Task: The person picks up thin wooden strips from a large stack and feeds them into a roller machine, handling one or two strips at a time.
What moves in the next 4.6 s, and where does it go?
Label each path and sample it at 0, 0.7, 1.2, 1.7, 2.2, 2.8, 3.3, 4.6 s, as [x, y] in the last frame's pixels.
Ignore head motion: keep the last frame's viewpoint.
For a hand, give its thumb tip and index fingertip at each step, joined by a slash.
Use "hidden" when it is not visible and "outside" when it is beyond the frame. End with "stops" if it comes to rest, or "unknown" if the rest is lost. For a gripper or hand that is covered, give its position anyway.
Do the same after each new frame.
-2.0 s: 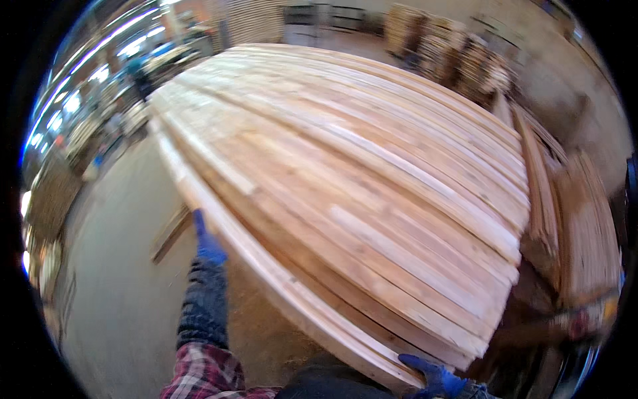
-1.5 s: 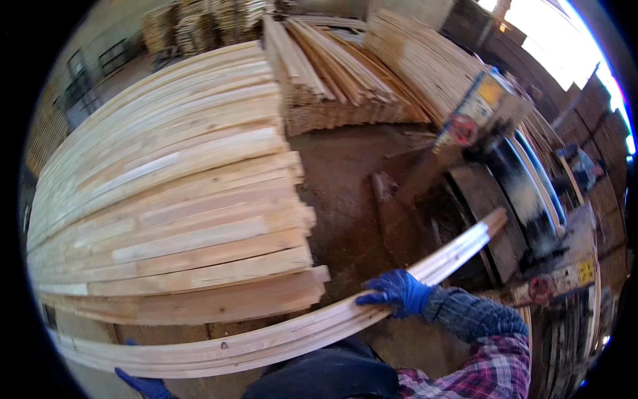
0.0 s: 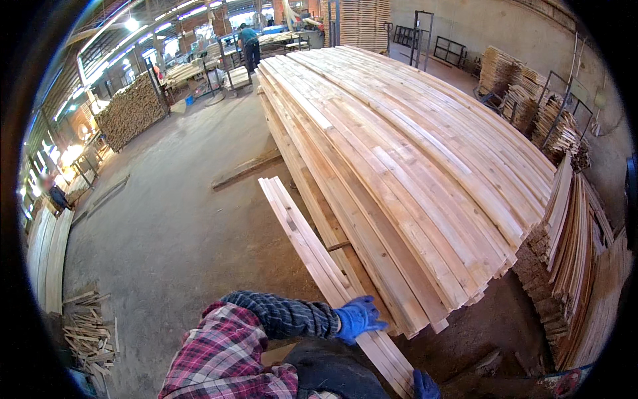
bundle of thin wooden strips: [349, 309] [370, 348] [379, 355] hidden hidden hidden hidden hidden
bundle of thin wooden strips: [344, 219] [344, 219] [344, 219] [323, 186] [319, 191] [315, 210] [321, 261] [363, 336]
left hand: [351, 338]/[384, 322] [328, 316]/[358, 299] [351, 278]/[364, 264] [326, 171]/[324, 183] [329, 183]/[333, 189] [334, 269]/[346, 269] [293, 177]/[308, 186] [350, 335]/[359, 324]
right hand: [409, 390]/[420, 370] outside/[426, 383] [397, 366]/[414, 350] [429, 327]/[426, 328] [383, 309]/[402, 295] [322, 227]/[325, 223] [367, 344]/[384, 314] [395, 394]/[410, 365]

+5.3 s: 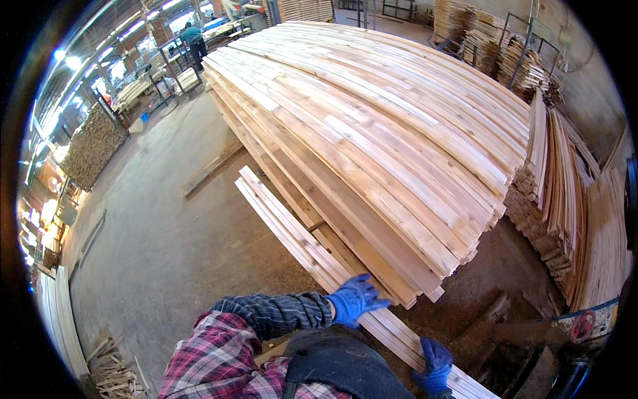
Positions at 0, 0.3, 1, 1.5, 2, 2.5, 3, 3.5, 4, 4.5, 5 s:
bundle of thin wooden strips: [364, 311] [379, 318] [412, 356] [409, 345] hidden hidden hidden hidden hidden hidden hidden
bundle of thin wooden strips: [319, 185] [319, 185] [319, 185] [297, 162] [286, 165] [279, 189] [330, 267] [366, 325] [386, 327] [353, 314] [367, 314]
left hand: [354, 323]/[386, 298] [314, 279]/[343, 250] [353, 313]/[379, 290] [297, 150]/[301, 157] [297, 159]/[304, 170] [309, 235]/[323, 245] [252, 158]/[270, 168] [280, 205]/[299, 212] [356, 288]/[373, 295] [323, 307]/[351, 279] [355, 321]/[387, 297]
right hand: [415, 369]/[425, 343] [423, 367]/[434, 343] [436, 293]/[449, 285] [446, 298]/[449, 289] [362, 271]/[370, 253] [288, 215]/[297, 205] [369, 324]/[385, 289] [423, 378]/[434, 349] [407, 354]/[415, 325] [432, 381]/[439, 362] [413, 368]/[425, 338]

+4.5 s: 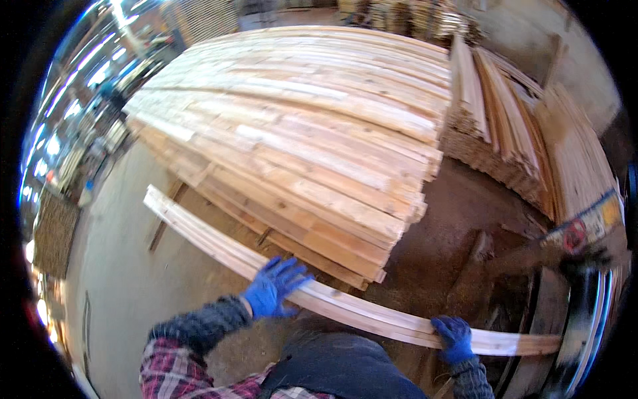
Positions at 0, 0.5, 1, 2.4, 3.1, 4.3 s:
bundle of thin wooden strips: [334, 304] [342, 300] [347, 297] hidden hidden hidden
bundle of thin wooden strips: hidden hidden [236, 205] [208, 193] [208, 203] [344, 301]
left hand: [296, 309]/[310, 274] [335, 311]/[356, 278] [266, 271]/[280, 243] [235, 197]/[245, 203] [259, 225]/[271, 225] [219, 236]/[241, 243]
right hand: [437, 342]/[435, 322] [412, 336]/[410, 305] [432, 331]/[438, 303] [312, 211]/[321, 210] [266, 232]/[273, 217] [334, 317]/[331, 273]

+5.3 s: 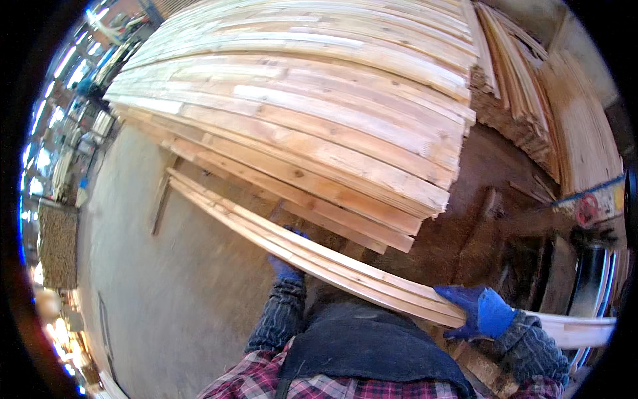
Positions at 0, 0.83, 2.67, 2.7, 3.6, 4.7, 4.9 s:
bundle of thin wooden strips: [349, 276] [406, 295] [342, 262] [346, 264] [405, 275] hidden hidden
bundle of thin wooden strips: hidden hidden hidden hidden [256, 152] [218, 140] [231, 163]
left hand: [267, 242]/[285, 231] [256, 234]/[272, 215] [299, 258]/[306, 225] [303, 259]/[310, 226] [312, 257]/[328, 227] [226, 130]/[239, 131] [272, 182]/[277, 170]
right hand: [446, 336]/[439, 288] [458, 319]/[460, 285] [466, 303]/[467, 278] [468, 302]/[471, 277] [435, 260]/[451, 232] [388, 191]/[404, 157] [247, 167]/[258, 146]

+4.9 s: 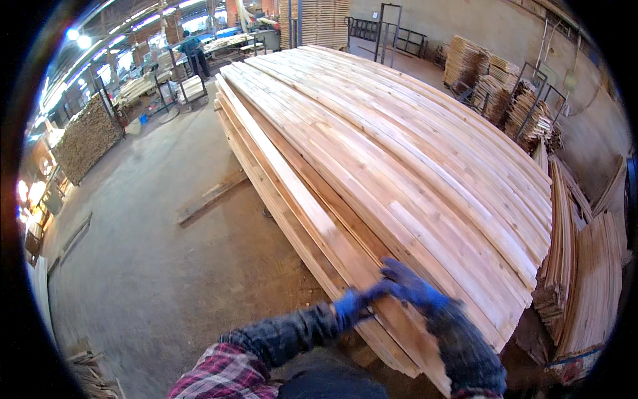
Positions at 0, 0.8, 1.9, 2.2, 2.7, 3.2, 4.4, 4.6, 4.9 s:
bundle of thin wooden strips: [344, 254] [364, 329] outside [415, 398] [398, 382] [407, 388] outside stops
bundle of thin wooden strips: hidden hidden hidden hidden [358, 272] [358, 272] [358, 272] [360, 264] [346, 254]
left hand: [384, 300]/[385, 288] [273, 221]/[297, 222] [373, 358]/[389, 358] outside/[384, 397] [370, 373]/[400, 354] [384, 383]/[422, 362] [406, 358]/[412, 340] [362, 262]/[355, 261] [348, 240]/[351, 248]
right hand: [385, 286]/[386, 263] [407, 396]/[413, 363] outside/[439, 393] outside outside outside [452, 359]/[468, 352] [454, 361]/[469, 356] [449, 372]/[459, 364]

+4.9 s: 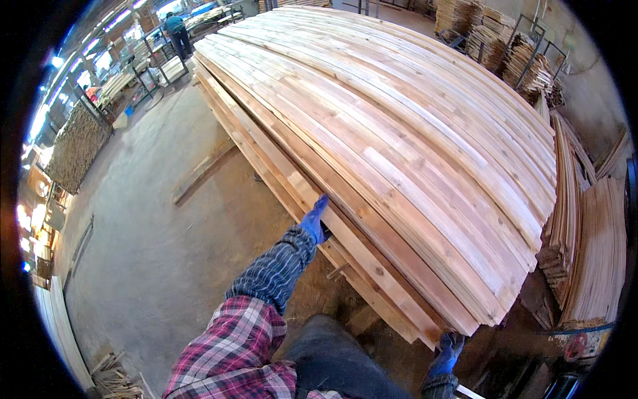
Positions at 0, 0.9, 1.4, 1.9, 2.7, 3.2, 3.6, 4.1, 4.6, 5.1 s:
bundle of thin wooden strips: [324, 211] [303, 233] [370, 324] [430, 379] [420, 372] [399, 353] [416, 365] [417, 365] [454, 381] [487, 398]
left hand: [323, 196]/[329, 204] [306, 249]/[327, 260] [264, 208]/[281, 207] [294, 269]/[317, 255] [384, 377]/[392, 358] [365, 342]/[389, 319] [350, 330]/[385, 305] [376, 337]/[398, 312] [321, 225]/[322, 229] [308, 221]/[294, 215]
right hand: [445, 336]/[457, 327] [356, 308]/[355, 280] [411, 380]/[428, 348] outside/[478, 387] [440, 396]/[452, 376] [454, 397]/[469, 379] [441, 393]/[451, 371] [416, 379]/[425, 351] [428, 380]/[448, 356] [444, 328]/[455, 326]

